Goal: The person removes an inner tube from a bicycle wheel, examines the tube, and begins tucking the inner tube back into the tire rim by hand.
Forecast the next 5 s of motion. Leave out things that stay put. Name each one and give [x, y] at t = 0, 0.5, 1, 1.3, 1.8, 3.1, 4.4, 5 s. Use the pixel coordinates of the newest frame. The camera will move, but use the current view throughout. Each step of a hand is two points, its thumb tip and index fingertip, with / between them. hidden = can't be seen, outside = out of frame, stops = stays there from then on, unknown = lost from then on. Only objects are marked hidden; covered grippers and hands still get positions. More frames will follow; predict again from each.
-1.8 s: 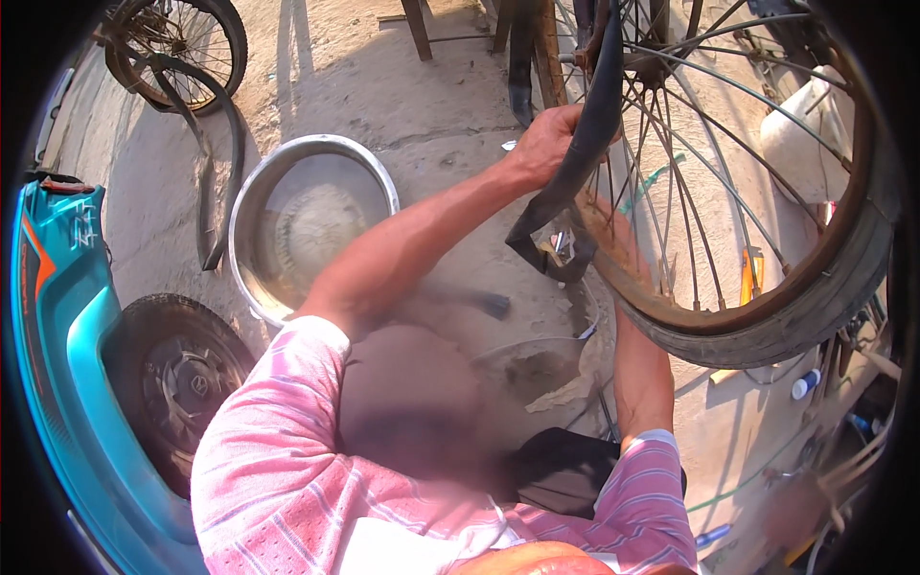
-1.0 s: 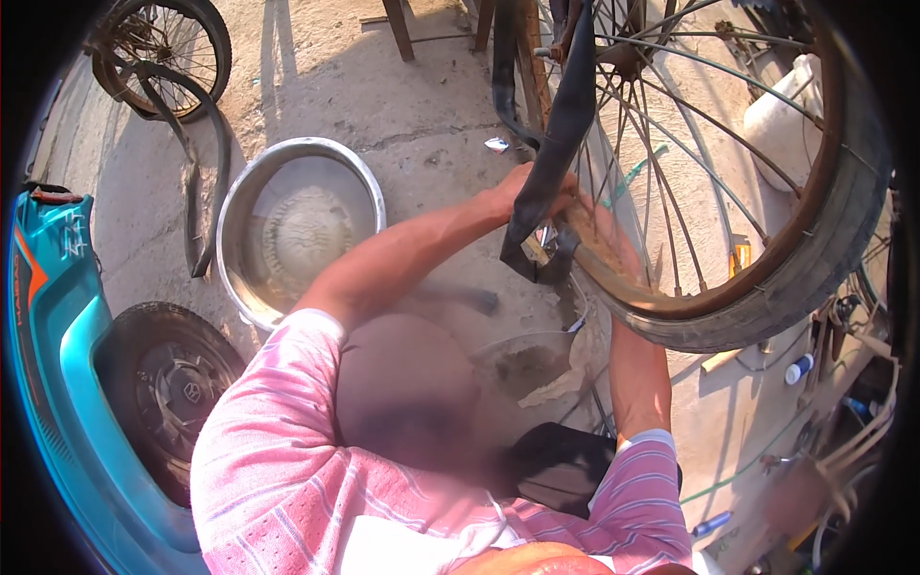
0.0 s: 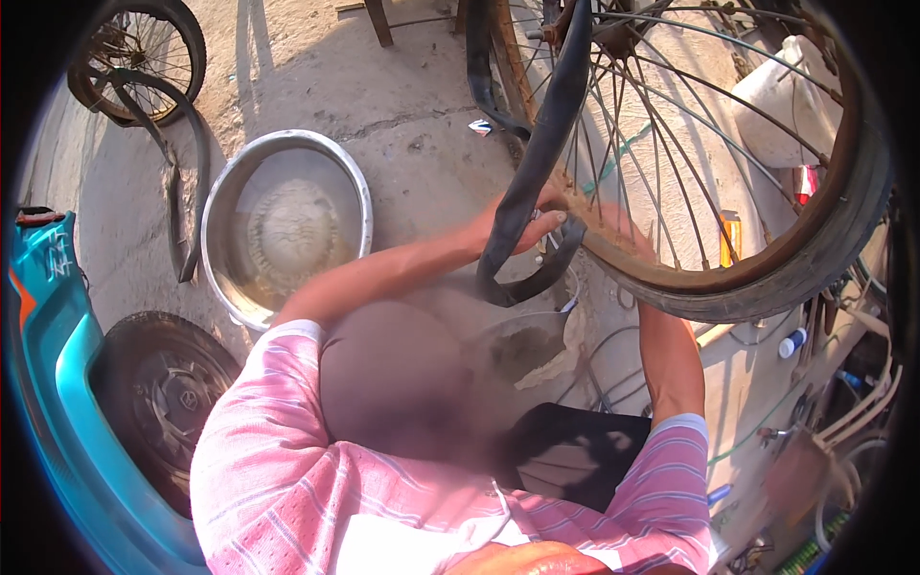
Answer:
black rubber inner tube: [546, 144] [550, 162] [549, 185] [599, 221] [775, 203] [499, 98] [509, 111] [508, 103]
rusty spoked bicycle wheel with tire: [640, 60] [623, 61] [644, 75] [596, 64] [612, 59] [600, 45] [611, 57] [583, 56]
left hand: [560, 220]/[564, 205] [562, 209]/[562, 195] [512, 303]/[518, 281] [600, 335]/[575, 334] [785, 190]/[772, 228] [435, 104]/[436, 130] [511, 144]/[515, 141] [473, 148]/[476, 142]
right hand: [587, 198]/[579, 195] [833, 287]/[782, 192] [666, 257]/[678, 216] [657, 211]/[660, 183] [620, 223]/[622, 193] [623, 212]/[628, 183] [562, 193]/[555, 167] [531, 211]/[527, 186]

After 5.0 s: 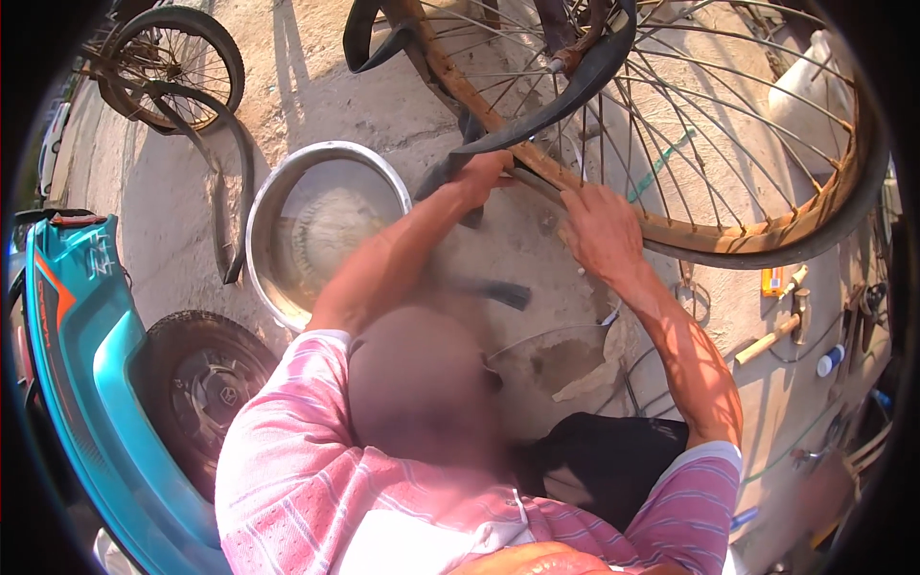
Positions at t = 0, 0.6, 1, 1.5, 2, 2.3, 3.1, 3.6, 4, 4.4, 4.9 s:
black rubber inner tube: [546, 115] [569, 113] [592, 114] [592, 114] [592, 114] [592, 114] [607, 135] [799, 169] [708, 159] [670, 152] [619, 143]
rusty spoked bicycle wheel with tire: [618, 65] [633, 62] [644, 67] [658, 80] [667, 80] [638, 60] [612, 50] [618, 43] [604, 50] [610, 61] [620, 66]
left hand: [515, 160]/[518, 153] [555, 168]/[543, 172] [618, 160]/[602, 122] [652, 130]/[642, 144] [659, 139]/[649, 151] [649, 132]/[635, 140] [493, 234]/[489, 209] [805, 320]/[806, 292] [592, 191]/[590, 178] [528, 151]/[534, 138] [535, 172]/[535, 161]
right hand: [573, 225]/[569, 199] [622, 219]/[622, 201] [632, 219]/[627, 212] [618, 255]/[620, 253] [601, 235]/[604, 227] [595, 221]/[588, 200] [580, 220]/[593, 203] [579, 200]/[594, 187] [574, 202]/[583, 190] [578, 212]/[586, 188] [585, 207]/[594, 184]

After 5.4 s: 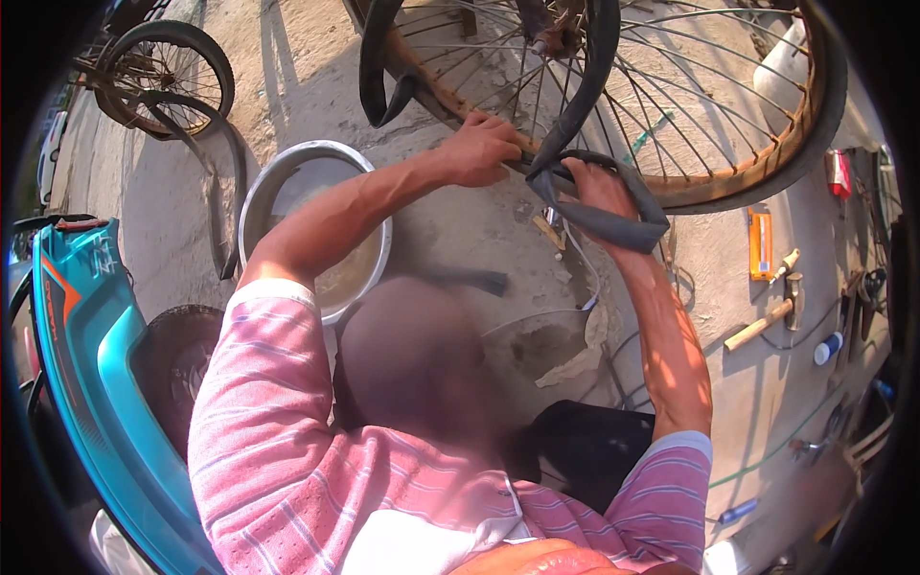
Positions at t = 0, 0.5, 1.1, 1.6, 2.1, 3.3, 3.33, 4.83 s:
black rubber inner tube: [572, 118] [571, 113] [760, 120] [666, 134] [600, 114] [591, 111] [590, 110] [565, 103]
rusty spoked bicycle wheel with tire: [575, 46] [583, 45] [577, 38] [573, 36] [581, 42] [586, 39] [585, 37] [597, 33]
left hand: [498, 169]/[512, 161] [534, 176]/[545, 164] [539, 185]/[545, 174] [534, 188]/[536, 174] [545, 189]/[549, 179] [570, 192]/[579, 172] [570, 191]/[580, 171] [570, 194]/[586, 179]
right hand: [568, 194]/[570, 162] [566, 189]/[572, 175] [778, 129]/[748, 114] [628, 178]/[640, 163] [618, 199]/[606, 167] [578, 181]/[581, 171] [575, 181]/[580, 170] [570, 201]/[573, 171]

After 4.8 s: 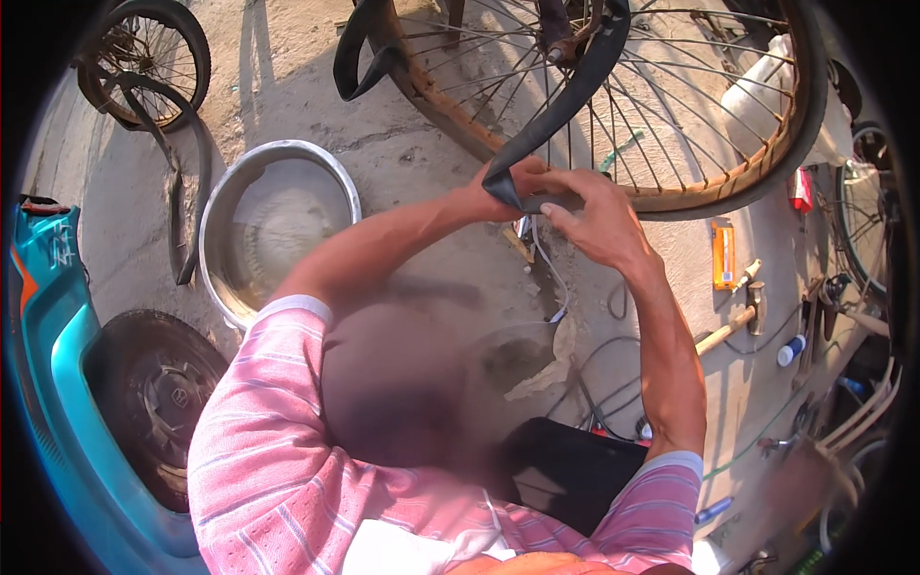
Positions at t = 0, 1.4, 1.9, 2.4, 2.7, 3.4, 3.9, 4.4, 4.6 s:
rusty spoked bicycle wheel with tire: [586, 50] [627, 89] [650, 112] [651, 117] [652, 114] [635, 107] [631, 106] stops
left hand: [544, 206]/[560, 191] [638, 190]/[644, 184] [643, 197]/[644, 190] [640, 198]/[644, 190] [637, 198]/[640, 189] [652, 216]/[626, 190] [652, 216]/[625, 186] stops
right hand: [552, 210]/[554, 181] [640, 247]/[651, 227] [635, 267]/[652, 247] [639, 252]/[649, 238] [654, 226]/[668, 220] [701, 238]/[711, 238] [690, 260]/[702, 249] [685, 226]/[693, 230] [717, 184]/[736, 188]

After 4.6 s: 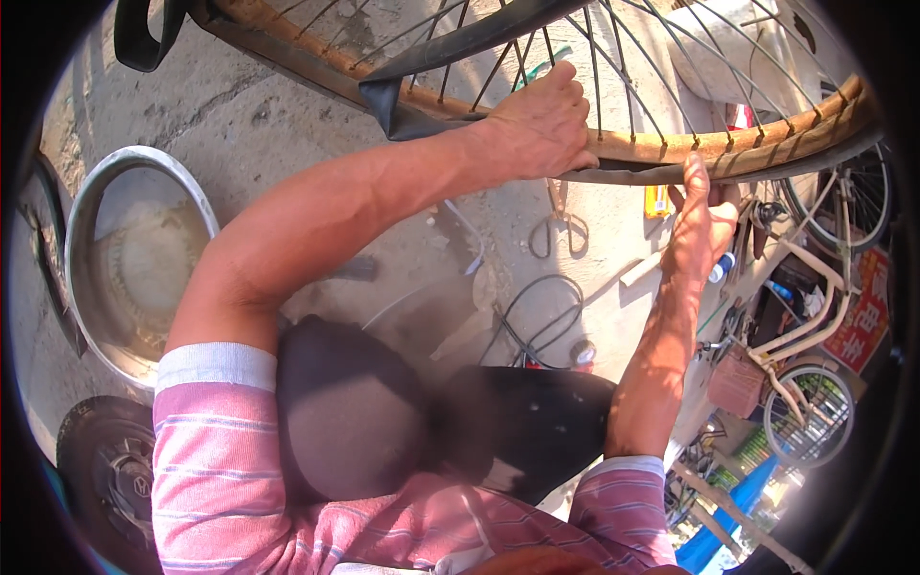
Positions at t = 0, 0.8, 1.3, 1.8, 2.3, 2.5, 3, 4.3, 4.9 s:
black rubber inner tube: [467, 40] [467, 40] [467, 40] [467, 40] [510, 21] [508, 38] [317, 2] [333, 13] [354, 30]
rusty spoked bicycle wheel with tire: [575, 22] [572, 16] [575, 13] outside outside outside outside outside outside
left hand: [586, 164]/[554, 131] [569, 155]/[524, 122] [571, 156]/[529, 123] [557, 124]/[538, 118] [503, 201]/[521, 172] [478, 196]/[500, 146] [234, 72]/[244, 47] [370, 142]/[381, 108] [496, 126]/[456, 85]
right hand: [692, 151]/[707, 150] [730, 203]/[742, 188] [728, 179]/[732, 170] [583, 117]/[552, 104] [610, 134]/[585, 125] [649, 154]/[630, 136] [658, 156]/[648, 145] [657, 162]/[654, 148] [589, 142]/[573, 138]

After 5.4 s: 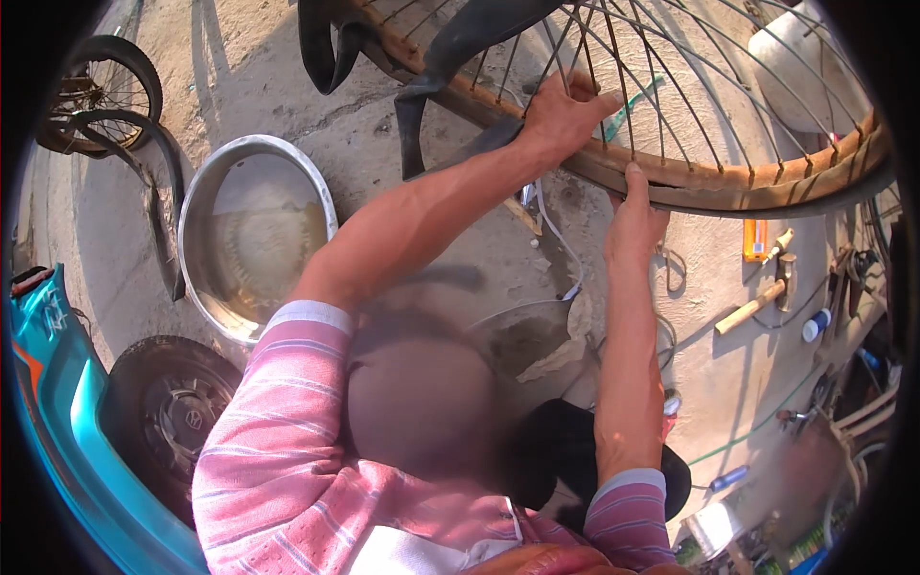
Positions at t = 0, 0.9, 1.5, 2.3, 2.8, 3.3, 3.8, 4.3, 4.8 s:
black rubber inner tube: [453, 46] [453, 46] [453, 46] [453, 46] [453, 46] [453, 46] [453, 46] [453, 46] [552, 57]
rusty spoked bicycle wheel with tire: [597, 22] [627, 52] [631, 60] [614, 62] [616, 69] [624, 71] [627, 42] outside outside
left hand: [616, 102]/[592, 91] [617, 114]/[601, 112] [618, 113]/[601, 112] [623, 107]/[598, 106] [634, 109]/[612, 103] [648, 121]/[626, 120] [654, 123]/[626, 126] [637, 205]/[610, 133] [378, 38]/[370, 24]
right hand: [638, 163]/[641, 165] [603, 227]/[623, 200] [609, 221]/[617, 196] [543, 184]/[556, 171] [551, 184]/[560, 163] [559, 185]/[574, 167] [562, 183]/[574, 168] [602, 184]/[615, 171] [731, 202]/[747, 192]

